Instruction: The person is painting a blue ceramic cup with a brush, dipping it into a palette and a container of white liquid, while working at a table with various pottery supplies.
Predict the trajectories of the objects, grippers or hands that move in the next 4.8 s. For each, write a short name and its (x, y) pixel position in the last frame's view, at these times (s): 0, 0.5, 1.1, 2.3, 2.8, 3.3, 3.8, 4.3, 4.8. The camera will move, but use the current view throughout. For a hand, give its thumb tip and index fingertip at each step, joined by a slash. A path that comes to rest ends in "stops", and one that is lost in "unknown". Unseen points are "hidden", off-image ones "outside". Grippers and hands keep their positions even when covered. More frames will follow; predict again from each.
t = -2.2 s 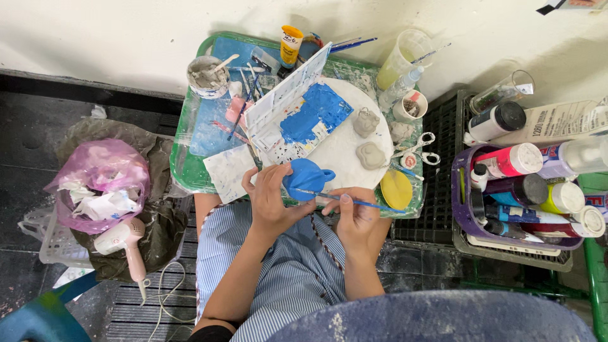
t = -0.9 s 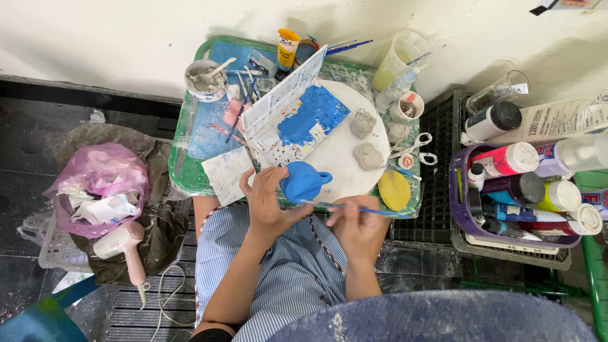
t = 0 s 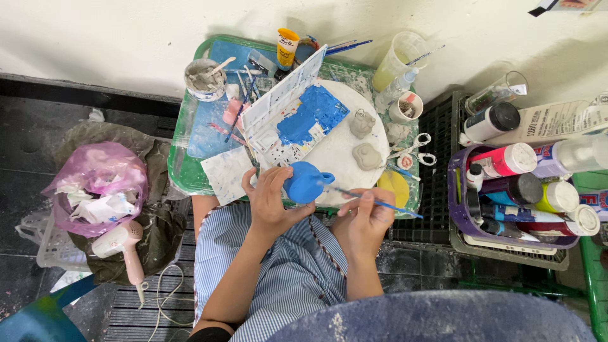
blue-handled paintbrush: (376, 201) (361, 203) (373, 200) (384, 218) (382, 210) (383, 204) (370, 218) (366, 217) (347, 248)
left hand: (312, 198)/(287, 170) (314, 202)/(290, 174) (313, 203)/(294, 185) (308, 201)/(282, 191) (309, 198)/(281, 179) (309, 201)/(289, 197) (307, 195)/(277, 175) (307, 196)/(278, 174) (305, 192)/(273, 172)
right hand: (363, 195)/(360, 195) (356, 195)/(356, 193) (379, 193)/(372, 194) (381, 214)/(370, 208) (385, 204)/(375, 202) (388, 196)/(377, 197) (359, 211)/(352, 208) (361, 210)/(357, 205) (331, 227)/(329, 222)

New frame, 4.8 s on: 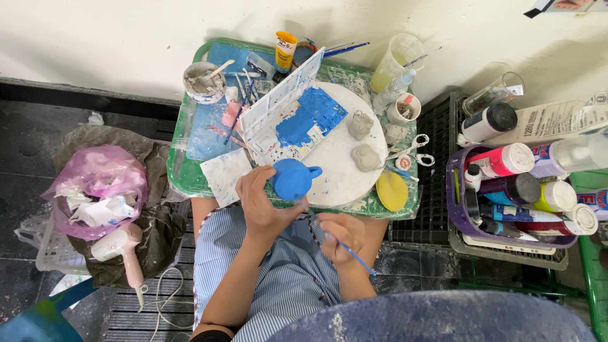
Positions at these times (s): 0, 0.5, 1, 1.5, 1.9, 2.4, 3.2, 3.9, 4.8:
blue ceramic cup: (292, 180) (292, 180) (294, 184) (293, 184) (292, 185) (298, 192) (302, 192) (299, 188) (298, 188)
blue-handled paintbrush: (345, 247) (356, 234) (351, 228) (368, 225) (375, 225) (373, 200) (391, 212) (363, 210) (375, 205)
left hand: (302, 192)/(270, 172) (303, 195)/(269, 176) (304, 204)/(270, 169) (303, 200)/(270, 169) (302, 198)/(269, 167) (293, 207)/(283, 168) (302, 207)/(282, 165) (303, 201)/(279, 163) (300, 199)/(277, 163)
right hand: (328, 226)/(327, 221) (349, 225)/(343, 218) (351, 223)/(343, 218) (357, 216)/(349, 213) (367, 217)/(359, 214) (365, 199)/(360, 194) (378, 207)/(370, 199) (366, 206)/(351, 203) (366, 200)/(362, 193)

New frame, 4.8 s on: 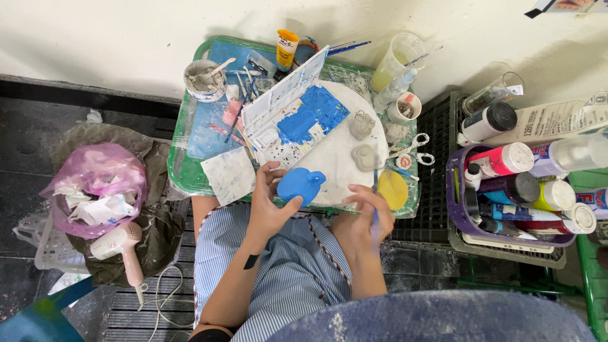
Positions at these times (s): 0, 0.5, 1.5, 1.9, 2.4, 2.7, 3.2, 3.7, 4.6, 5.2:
blue ceramic cup: (298, 187) (301, 187) (342, 171) (350, 172) (363, 170) (357, 170) (328, 178) (331, 169) (318, 172) (318, 172)
blue-handled paintbrush: (375, 204) (354, 184) (372, 159) (369, 157) (366, 154) (366, 155) (341, 169) (348, 159) (374, 163) (337, 107)
left hand: (301, 198)/(278, 162) (287, 191)/(295, 171) (303, 197)/(300, 172) (297, 191)/(296, 172) (296, 190)/(293, 174) (298, 192)/(296, 182) (290, 191)/(295, 182) (290, 191)/(294, 181) (283, 186)/(288, 181) (249, 163)/(249, 160)
right hand: (367, 200)/(363, 193) (329, 195)/(335, 177) (344, 188)/(362, 161) (374, 176)/(362, 156) (391, 171)/(359, 147) (383, 175)/(361, 151) (323, 197)/(336, 175) (328, 187)/(341, 163) (351, 165)/(358, 150) (334, 107)/(330, 106)

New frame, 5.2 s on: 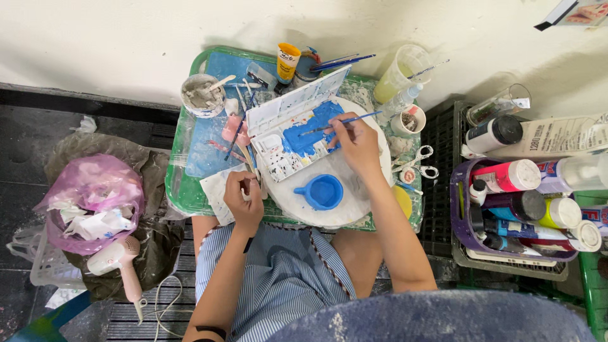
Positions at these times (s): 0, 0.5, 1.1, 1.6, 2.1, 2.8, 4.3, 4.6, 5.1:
blue-handled paintbrush: (340, 123) (384, 141) (363, 195) (352, 205) (356, 205) (357, 200) (358, 199) stops
left hand: (252, 179)/(252, 177) (260, 182)/(255, 177) (281, 193)/(271, 182) stops
right hand: (337, 124)/(333, 122) (372, 141)/(368, 142) (349, 189)/(353, 186) (338, 201)/(341, 196) (339, 197)/(346, 195) (344, 195)/(344, 193) (343, 189)/(343, 188) (348, 189)/(344, 190) (353, 193)/(351, 192)

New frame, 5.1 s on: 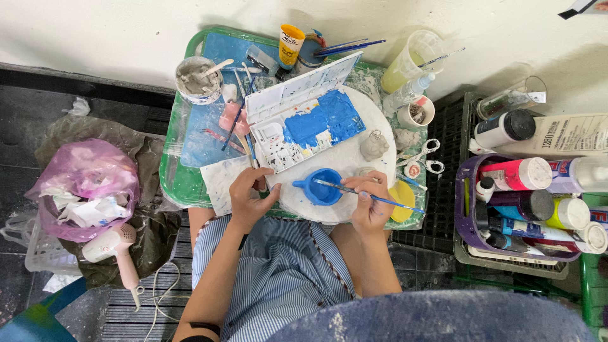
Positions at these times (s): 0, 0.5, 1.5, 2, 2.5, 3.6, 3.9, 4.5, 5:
blue-handled paintbrush: (369, 196) (366, 194) (352, 237) (335, 213) (334, 204) (362, 194) (390, 222) (371, 224) (376, 226)
left hand: (277, 183)/(269, 172) (278, 185)/(270, 172) (279, 183)/(274, 175) (282, 185)/(281, 179) (283, 187)/(280, 180) (281, 187)/(279, 180) (279, 185)/(276, 182) (291, 192)/(281, 180) (291, 193)/(282, 180)
right hand: (359, 188)/(356, 187) (356, 185)/(352, 184) (344, 228)/(345, 225) (322, 201)/(323, 198) (323, 194)/(321, 194) (349, 187)/(348, 186) (384, 213)/(385, 215) (360, 215)/(360, 212) (363, 210)/(362, 209)

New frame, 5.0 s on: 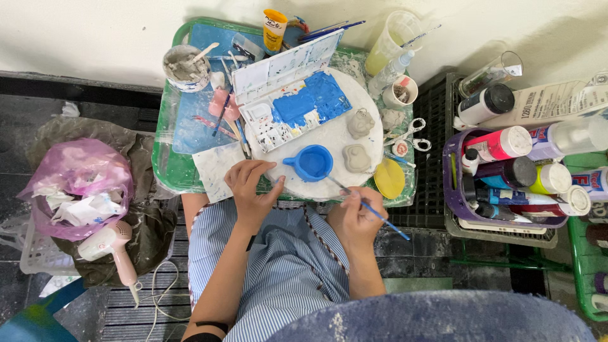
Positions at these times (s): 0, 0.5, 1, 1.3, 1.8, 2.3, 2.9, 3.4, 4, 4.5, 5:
blue-handled paintbrush: (368, 207) (369, 207) (363, 216) (370, 216) (355, 198) (325, 204) (329, 207) (338, 204) (333, 205) (322, 212) (342, 203)
left hand: (282, 180)/(272, 167) (280, 178)/(270, 164) (280, 178)/(269, 163) (280, 179)/(270, 165) (284, 185)/(261, 156) stops
right hand: (354, 193)/(353, 191) (357, 194)/(358, 193) (349, 198)/(351, 198) (355, 196)/(356, 195) (342, 187)/(347, 188) (312, 191)/(319, 190) (315, 190)/(319, 192) (323, 188)/(328, 190) (319, 188)/(326, 189) (310, 195)/(317, 196) (328, 188)/(337, 190)

